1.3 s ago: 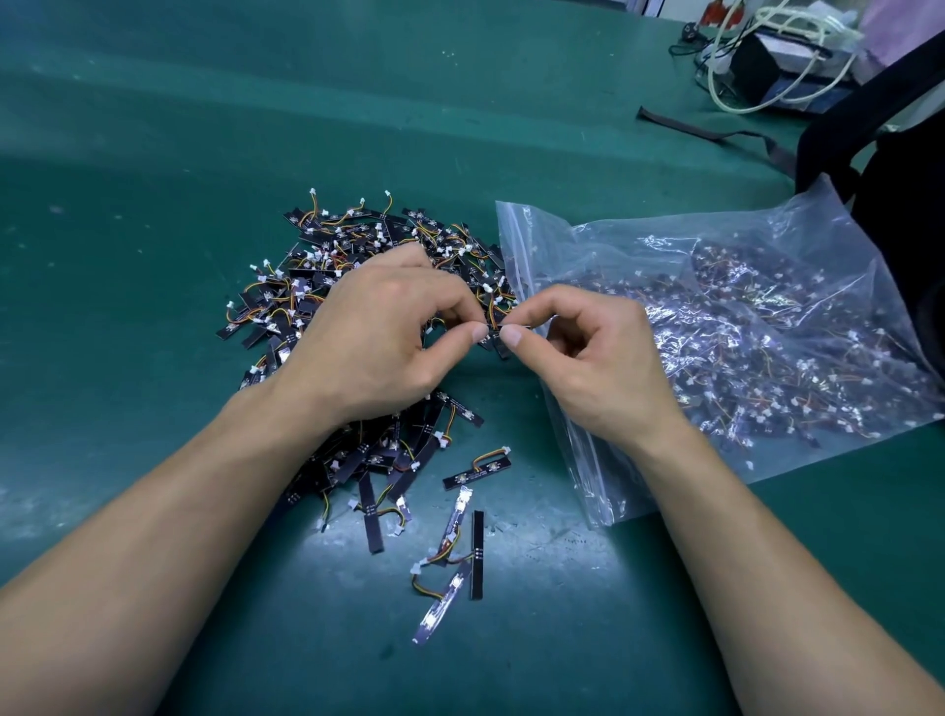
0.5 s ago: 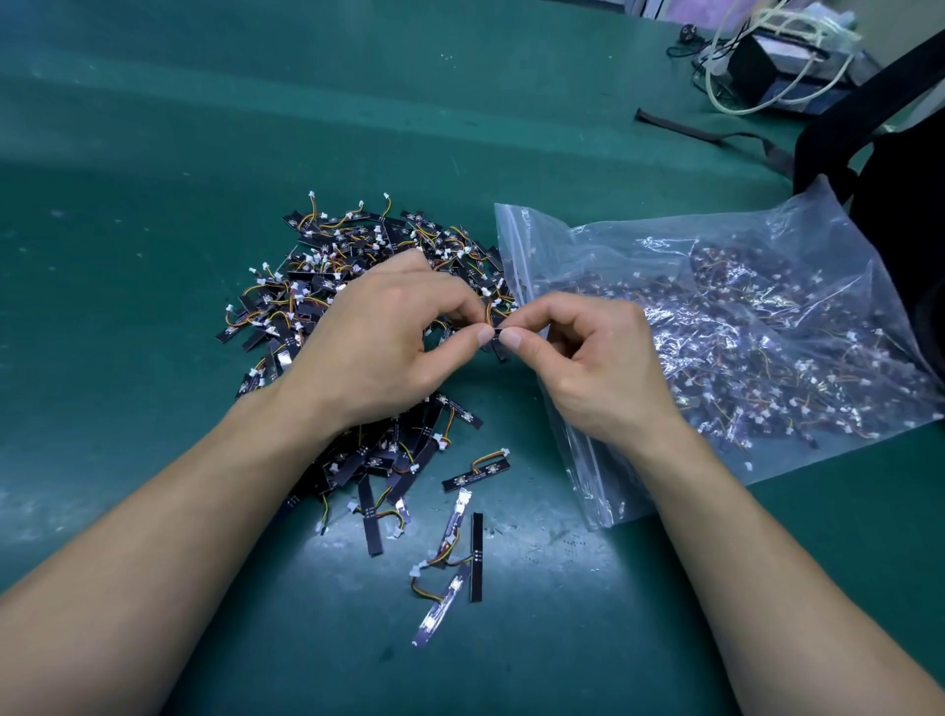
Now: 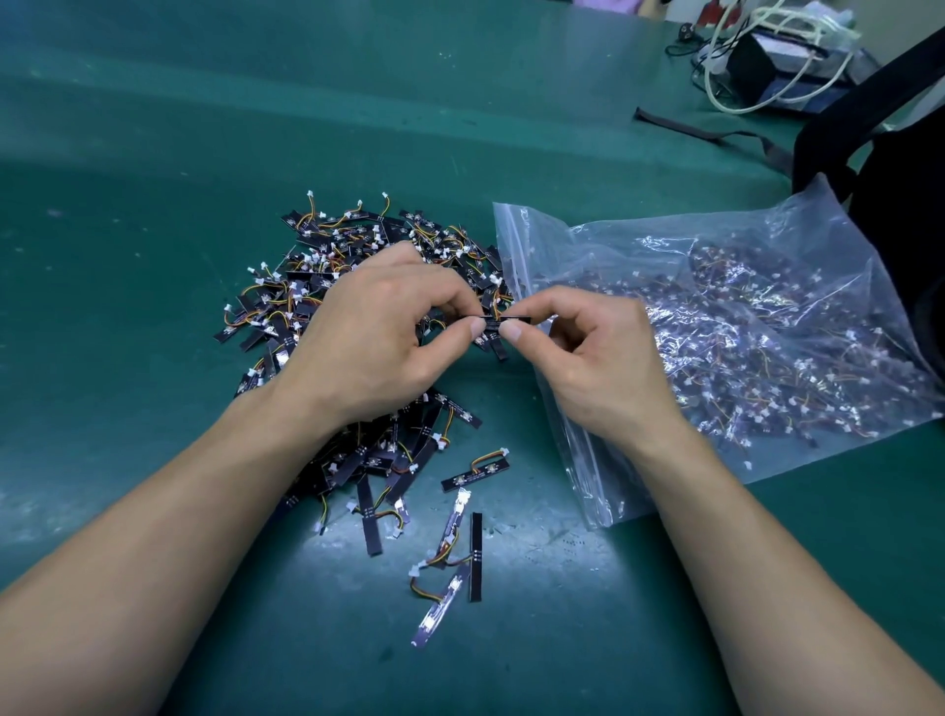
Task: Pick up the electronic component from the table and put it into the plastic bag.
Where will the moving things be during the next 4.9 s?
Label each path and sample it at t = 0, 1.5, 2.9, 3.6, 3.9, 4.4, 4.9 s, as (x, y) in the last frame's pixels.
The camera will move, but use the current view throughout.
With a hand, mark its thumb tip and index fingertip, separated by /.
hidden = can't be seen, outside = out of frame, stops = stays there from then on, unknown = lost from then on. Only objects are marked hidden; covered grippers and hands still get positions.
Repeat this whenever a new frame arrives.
clear plastic zip bag of components: (715, 347) (715, 347) (715, 347) (724, 342) (738, 344) (752, 342) (710, 345)
black circuit strip with wires: (493, 320) (492, 323) (496, 316) (466, 312) (465, 306) (578, 299) hidden
left hand: (476, 317)/(472, 324) (478, 317)/(473, 319) (474, 315)/(472, 321) (472, 307)/(447, 314) (470, 302)/(445, 314) (573, 288)/(573, 297) (458, 297)/(441, 302)
right hand: (506, 324)/(504, 325) (505, 324)/(508, 326) (522, 321)/(518, 316) (580, 295)/(577, 287) (600, 276)/(604, 269) (613, 270)/(619, 261) (527, 339)/(526, 339)

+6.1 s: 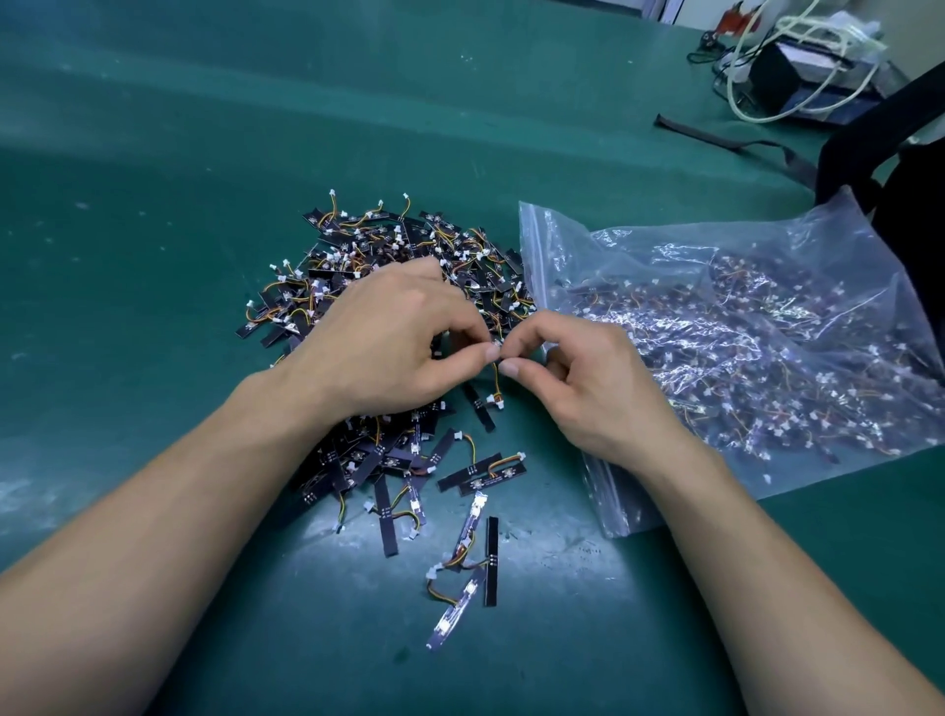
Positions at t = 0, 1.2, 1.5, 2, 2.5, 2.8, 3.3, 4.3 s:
black circuit strip with wires: (498, 351) (507, 314) (518, 295) (521, 294) (520, 294) (529, 281) (519, 306) (516, 320)
left hand: (499, 344)/(485, 351) (482, 316)/(475, 313) (511, 341)/(505, 324) (518, 337)/(494, 335) (519, 347)/(503, 344) (520, 352)/(503, 348) (510, 325)/(489, 309) (501, 327)/(497, 317)
right hand: (507, 366)/(512, 366) (532, 323)/(534, 325) (536, 306)/(539, 306) (538, 303)/(541, 302) (538, 303)/(542, 300) (544, 295)/(550, 294) (538, 311)/(532, 305) (525, 326)/(524, 328)

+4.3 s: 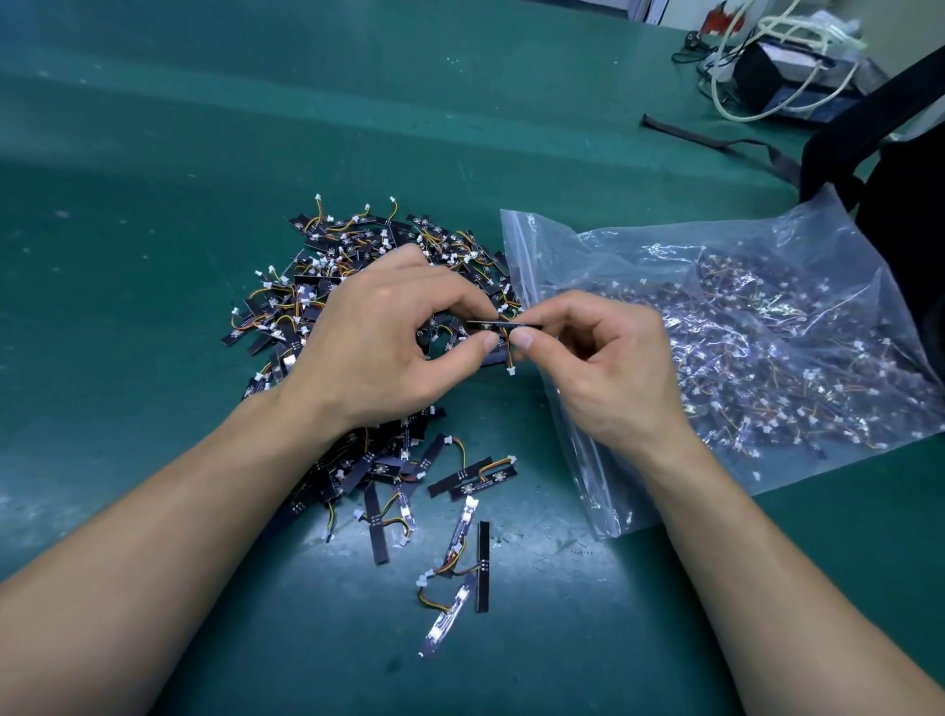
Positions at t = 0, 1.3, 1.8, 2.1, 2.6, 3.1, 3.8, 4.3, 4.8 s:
black circuit strip with wires: (503, 323) (505, 318) (503, 319) (503, 319) (501, 318) (500, 318) (499, 321) (497, 318) (460, 311)
left hand: (488, 330)/(485, 320) (485, 321)/(486, 315) (482, 319)/(480, 320) (480, 317)/(476, 322) (481, 320)/(482, 318) (482, 318)/(481, 317) (479, 321)/(474, 329) (473, 318)/(468, 328) (459, 302)/(448, 315)
right hand: (513, 329)/(512, 331) (521, 325)/(516, 330) (519, 324)/(515, 327) (517, 326)/(512, 319) (519, 323)/(515, 330) (516, 327)/(512, 334) (513, 325)/(508, 325) (523, 321)/(517, 322) (575, 324)/(563, 305)

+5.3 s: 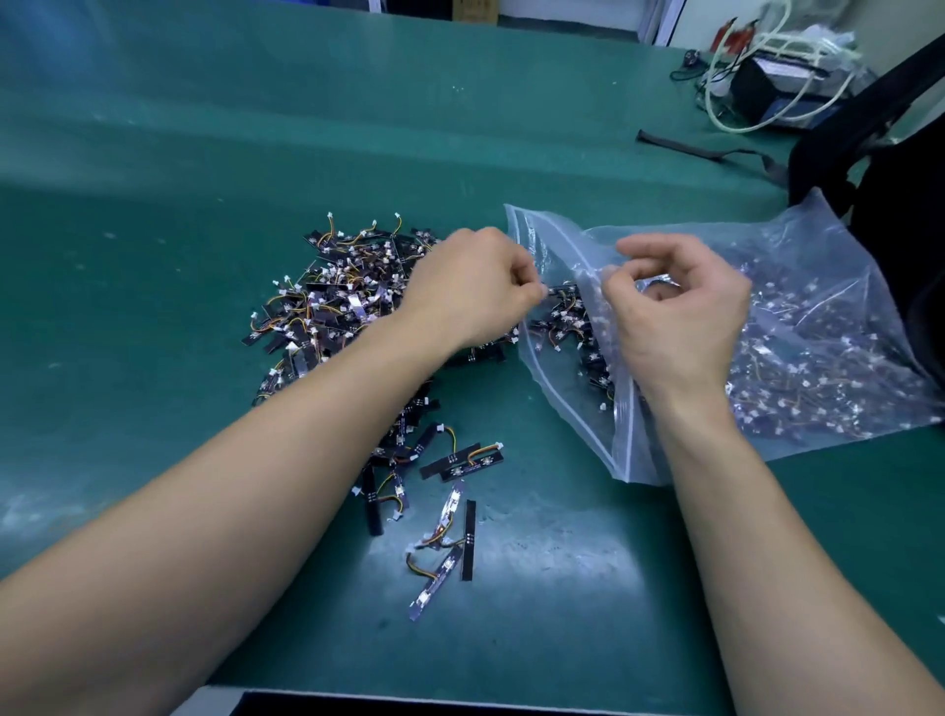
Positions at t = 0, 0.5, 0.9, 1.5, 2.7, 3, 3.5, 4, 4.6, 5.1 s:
clear plastic zip bag of components: (735, 344) (711, 344) (690, 345) stops
black circuit strip with wires: (480, 354) (480, 354) (468, 356) (479, 328) (477, 321) stops
left hand: (545, 283)/(535, 299) (499, 271)/(497, 279) (467, 340)/(453, 340) (459, 328)/(453, 336) (468, 324)/(463, 321) stops
right hand: (618, 270)/(619, 240) (570, 299)/(557, 283) (521, 342)/(522, 335) (507, 317)/(511, 339) (498, 318)/(491, 324) (497, 318)/(491, 320) (496, 324)/(492, 330) (490, 329)/(487, 326) (492, 327)/(489, 323) (496, 327)/(492, 336)

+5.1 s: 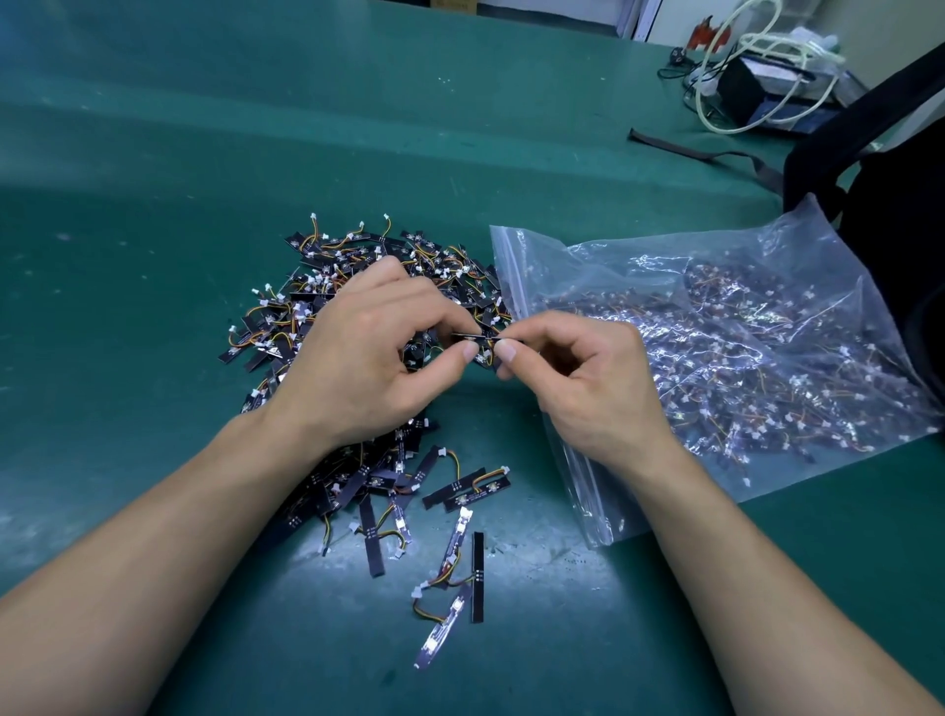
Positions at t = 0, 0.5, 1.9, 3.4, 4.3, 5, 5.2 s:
clear plastic zip bag of components: (712, 365) (712, 365) (712, 365) (712, 365) (712, 365) (746, 363) (747, 363)
black circuit strip with wires: (486, 338) (485, 340) (484, 340) (481, 343) (446, 312) (565, 293) (588, 292)
left hand: (468, 337)/(465, 335) (467, 332)/(463, 339) (466, 333)/(462, 336) (463, 336)/(456, 345) (441, 309)/(432, 320) (549, 288)/(542, 315) (568, 291)/(570, 324)
right hand: (501, 345)/(497, 354) (497, 350)/(493, 353) (499, 350)/(494, 352) (496, 350)/(492, 355) (545, 351)/(537, 319) (625, 298)/(613, 262) (632, 297)/(622, 261)

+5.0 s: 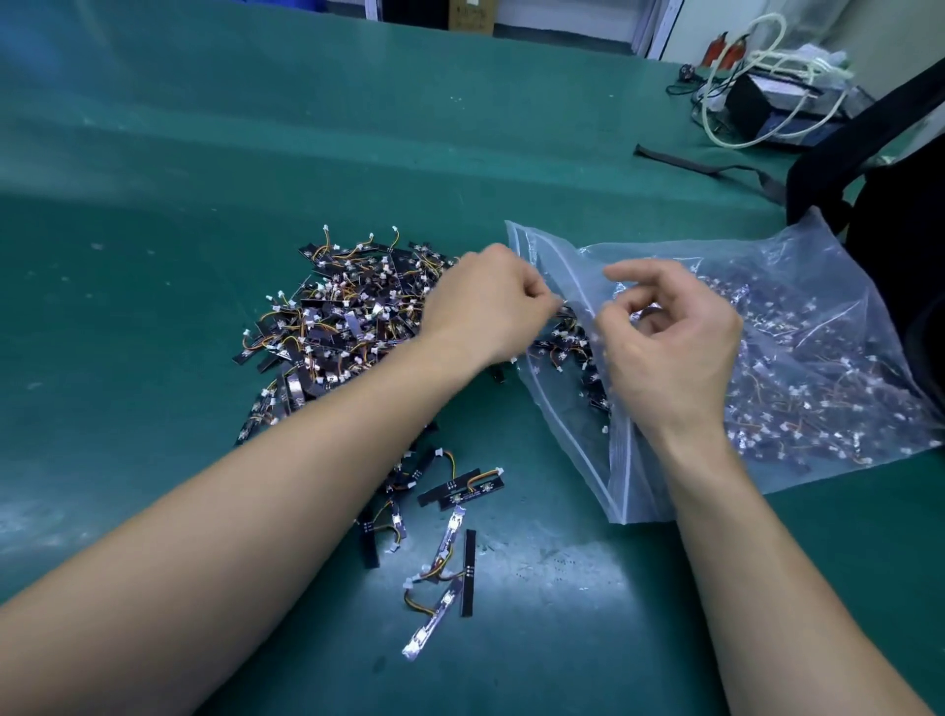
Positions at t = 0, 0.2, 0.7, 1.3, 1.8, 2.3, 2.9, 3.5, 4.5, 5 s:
clear plastic zip bag of components: (731, 369) (732, 369) (698, 372) stops
black circuit strip with wires: (561, 301) (583, 300) hidden hidden hidden hidden hidden hidden hidden hidden
black circuit strip with wires: hidden hidden hidden hidden (454, 342) (463, 329) (490, 348) stops
left hand: (546, 296)/(539, 322) (565, 300)/(565, 331) (440, 302)/(438, 310) (461, 336)/(460, 316) (454, 340)/(450, 330) (449, 321)/(443, 311) (477, 341)/(471, 329) (472, 337)/(468, 335) (469, 332)/(461, 338) (468, 336)/(462, 339)
right hand: (616, 306)/(605, 271) (623, 305)/(613, 271) (546, 357)/(535, 342) (522, 353)/(532, 350) (522, 352)/(533, 351) (520, 345)/(526, 341) (500, 360)/(499, 364) (502, 354)/(496, 365) (500, 353)/(498, 348) (502, 353)/(495, 349)

